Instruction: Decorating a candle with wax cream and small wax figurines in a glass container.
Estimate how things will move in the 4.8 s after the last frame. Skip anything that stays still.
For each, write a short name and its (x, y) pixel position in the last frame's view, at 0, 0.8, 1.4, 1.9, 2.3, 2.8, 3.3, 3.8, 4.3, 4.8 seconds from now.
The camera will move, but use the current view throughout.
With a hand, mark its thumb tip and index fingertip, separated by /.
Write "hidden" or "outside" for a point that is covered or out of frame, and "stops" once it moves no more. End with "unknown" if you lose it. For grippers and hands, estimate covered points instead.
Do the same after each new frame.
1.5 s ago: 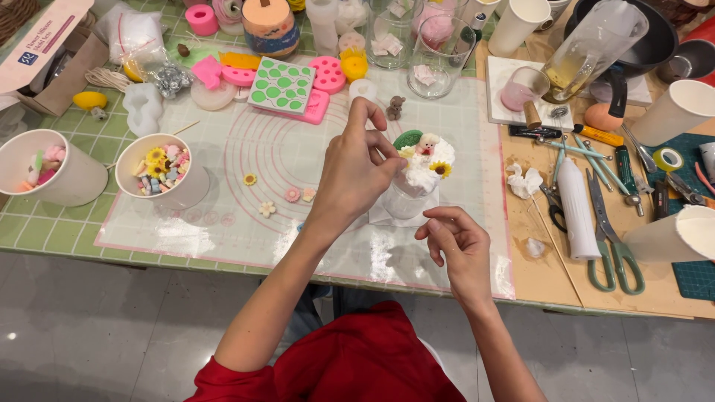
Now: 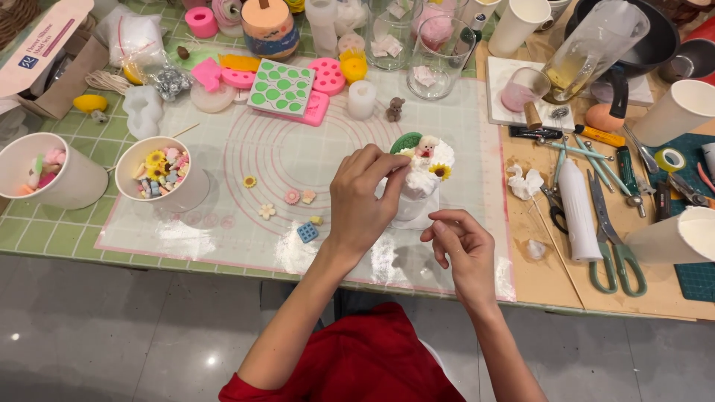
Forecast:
crumpled white tissue: (524, 183) (524, 183) (524, 183) (524, 183) (524, 183) (524, 183) (524, 183) (540, 193) (530, 191) (526, 183)
left hand: (405, 169)/(405, 162) (404, 170)/(409, 159) (404, 181)/(416, 168) (405, 185)/(419, 172) (411, 185)/(424, 171) (407, 187)/(422, 174) (423, 253)/(434, 231) (513, 201)/(517, 190) (523, 199)/(519, 194) (521, 205)/(514, 195)
right hand: (438, 225)/(430, 219) (439, 224)/(430, 218) (441, 224)/(432, 218) (443, 221)/(434, 215) (445, 222)/(435, 216) (445, 223)/(435, 217) (466, 229)/(467, 214) (541, 217)/(550, 206) (530, 210)/(549, 189) (527, 196)/(542, 189)

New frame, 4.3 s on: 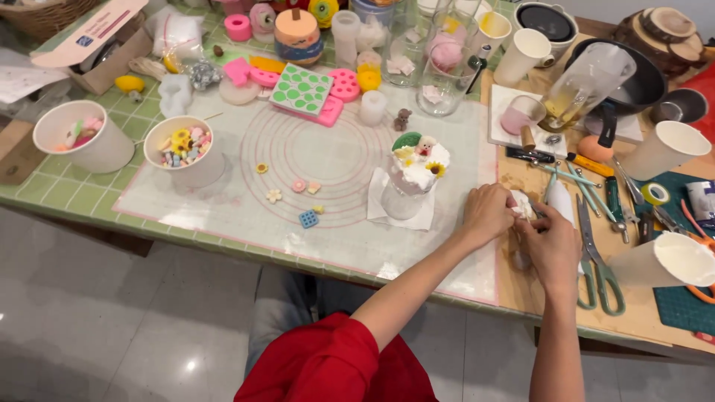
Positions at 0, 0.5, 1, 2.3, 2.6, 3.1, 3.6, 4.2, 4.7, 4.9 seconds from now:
paper cup of small colorful wax figurines: (183, 148) (183, 148) (183, 148) (183, 148) (183, 148) (191, 137) (221, 173) (227, 175) stops
crumpled white tissue: (521, 204) (516, 197) (508, 194) stops
small cream wax flower: (274, 195) (274, 195) (274, 195) (274, 195) (274, 195) (274, 195) (274, 195) (274, 195) (292, 188) (325, 195)
left hand: (515, 213)/(511, 208) (510, 215)/(505, 206) (276, 224)/(275, 207) (175, 144)/(170, 126) (173, 142)/(172, 125) (212, 170)/(178, 98) (222, 176)/(200, 145) (236, 193)/(240, 171) (228, 170)/(223, 158) (267, 195)/(267, 182)
right hand: (519, 221)/(538, 203) (517, 209)/(532, 204) (456, 219)/(460, 207) (383, 228)/(383, 219) (376, 236)/(375, 229) (347, 233)/(347, 226) (327, 235)/(325, 226) (292, 199)/(286, 177) (294, 195)/(297, 181) (324, 206)/(334, 190)

